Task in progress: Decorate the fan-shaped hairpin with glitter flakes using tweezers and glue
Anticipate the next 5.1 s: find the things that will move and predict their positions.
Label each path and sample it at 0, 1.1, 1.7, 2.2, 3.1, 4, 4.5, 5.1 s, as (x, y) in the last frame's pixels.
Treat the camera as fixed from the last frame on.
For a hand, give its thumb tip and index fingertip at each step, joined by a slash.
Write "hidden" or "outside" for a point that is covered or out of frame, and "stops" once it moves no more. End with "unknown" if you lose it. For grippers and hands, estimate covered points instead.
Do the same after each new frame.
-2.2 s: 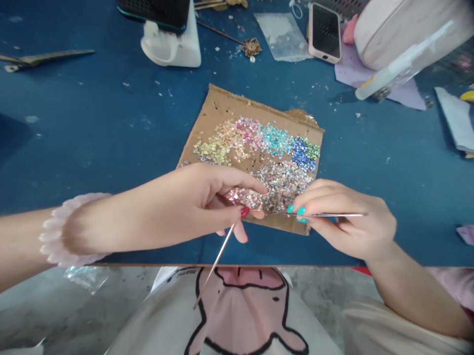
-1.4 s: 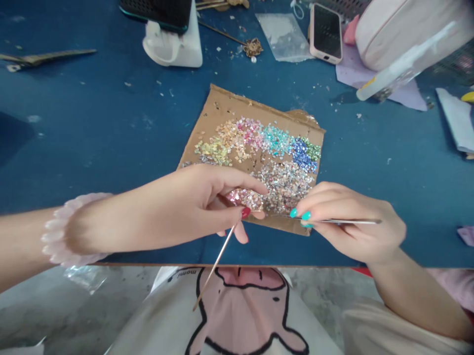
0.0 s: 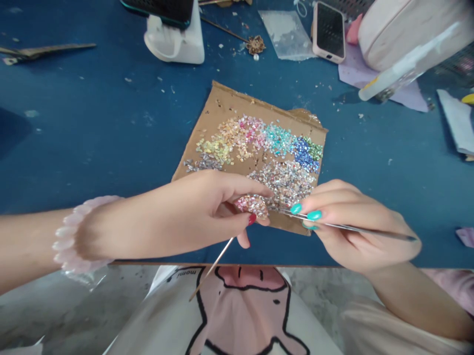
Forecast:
metal tweezers: (342, 226) (320, 188) (317, 190) (316, 190) (317, 192) (318, 192) (321, 194) (325, 193)
left hand: (258, 216)/(280, 207) (255, 221)/(277, 226) (251, 218)/(254, 235) (253, 217)/(266, 235) (251, 220)/(265, 238) (249, 216)/(261, 233) (251, 220)/(275, 231) (252, 220)/(270, 234)
right hand: (307, 223)/(310, 224) (302, 197)/(308, 187) (301, 200)/(305, 189) (298, 198)/(304, 190) (301, 200)/(306, 191) (299, 200)/(306, 194) (303, 201)/(308, 192) (306, 201)/(311, 193)

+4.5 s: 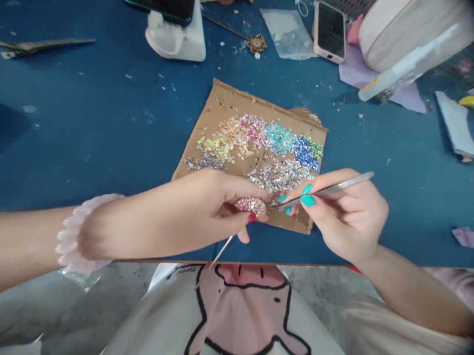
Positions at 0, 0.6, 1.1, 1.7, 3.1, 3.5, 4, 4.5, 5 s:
metal tweezers: (323, 191) (326, 191) (325, 255) (311, 260) (383, 258) (353, 213) (353, 213) (404, 184) (344, 149)
left hand: (252, 218)/(276, 229) (253, 217)/(271, 232) (255, 230)/(299, 204) (252, 231)/(302, 202) (256, 224)/(292, 192) (251, 224)/(286, 187) (254, 227)/(285, 191) (253, 220)/(283, 193) (254, 214)/(279, 185)
right hand: (304, 199)/(310, 190) (307, 199)/(313, 190) (294, 228)/(285, 220) (285, 236)/(274, 225) (319, 222)/(319, 217) (313, 209)/(304, 204) (308, 208)/(301, 210) (357, 180)/(334, 185) (339, 143)/(348, 161)

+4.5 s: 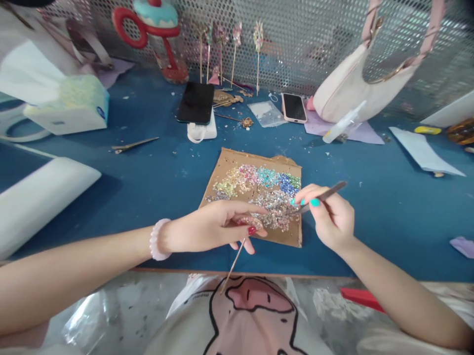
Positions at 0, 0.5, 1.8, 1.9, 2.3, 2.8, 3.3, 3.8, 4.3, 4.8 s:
metal tweezers: (320, 198) (310, 179) (306, 180) stops
right hand: (311, 199)/(301, 204) (311, 175)/(321, 187) (281, 226)/(262, 222) (281, 227)/(263, 223) (281, 228)/(264, 222) (281, 229)/(262, 223) (282, 230)/(264, 224) (281, 232)/(265, 226) (281, 231)/(265, 225) (281, 232)/(268, 229)

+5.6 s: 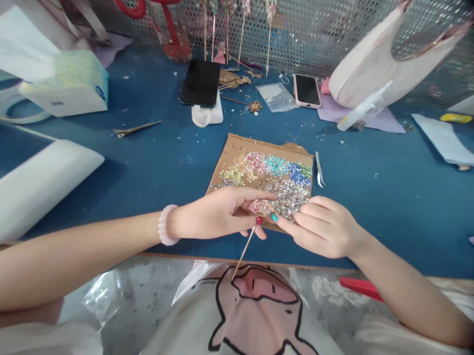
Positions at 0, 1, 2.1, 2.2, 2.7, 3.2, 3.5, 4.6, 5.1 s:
left hand: (261, 222)/(280, 196) (262, 223)/(281, 198) (265, 223)/(283, 196) (263, 220)/(281, 195) (261, 214)/(278, 190) (259, 213)/(276, 189) stops
right hand: (291, 226)/(276, 220) (295, 224)/(289, 223) (295, 212)/(289, 216) (297, 208)/(291, 210) (305, 180)/(304, 181) (292, 138)/(287, 141) (294, 139)/(284, 143) (292, 141)/(292, 141) (299, 140)/(293, 142)

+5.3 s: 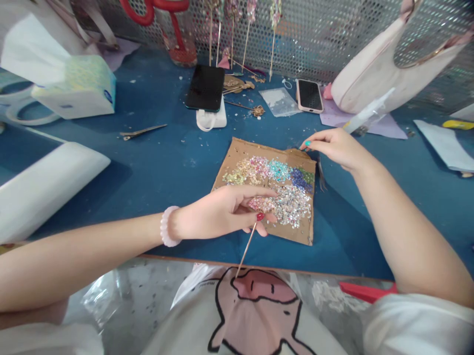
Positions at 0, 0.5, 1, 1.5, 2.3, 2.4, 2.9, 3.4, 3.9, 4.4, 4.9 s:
white glue bottle with yellow label: (362, 116) (362, 116) (362, 116) (362, 116) (362, 116) (361, 117) (358, 119) (348, 137) (343, 137) (344, 142) (347, 144)
right hand: (307, 145)/(299, 148) (310, 145)/(302, 149) (315, 135)/(304, 145) (313, 137)/(306, 147) (368, 123)/(395, 101) (360, 125)/(384, 103) (360, 116)/(363, 110) (358, 105)/(349, 114) (355, 109)/(341, 119) (353, 111)/(343, 122) (355, 109)/(339, 115)

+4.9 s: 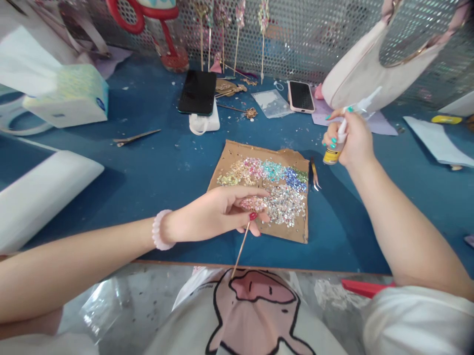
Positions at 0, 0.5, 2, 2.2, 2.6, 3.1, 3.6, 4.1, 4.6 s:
white glue bottle with yellow label: (337, 142) (337, 146) (337, 152) (337, 152) (343, 143) (312, 178) (310, 188) stops
left hand: (254, 216)/(271, 196) (254, 216)/(271, 195) (254, 216)/(270, 194) (254, 215)/(270, 193) (253, 213)/(268, 189) stops
right hand: (343, 108)/(328, 114) (349, 114)/(340, 120) (348, 144)/(343, 145) (358, 149)/(343, 142) (336, 157)/(325, 153) (308, 195)/(306, 176) (298, 200)/(301, 187) (295, 195)/(299, 188) (294, 196)/(299, 190)

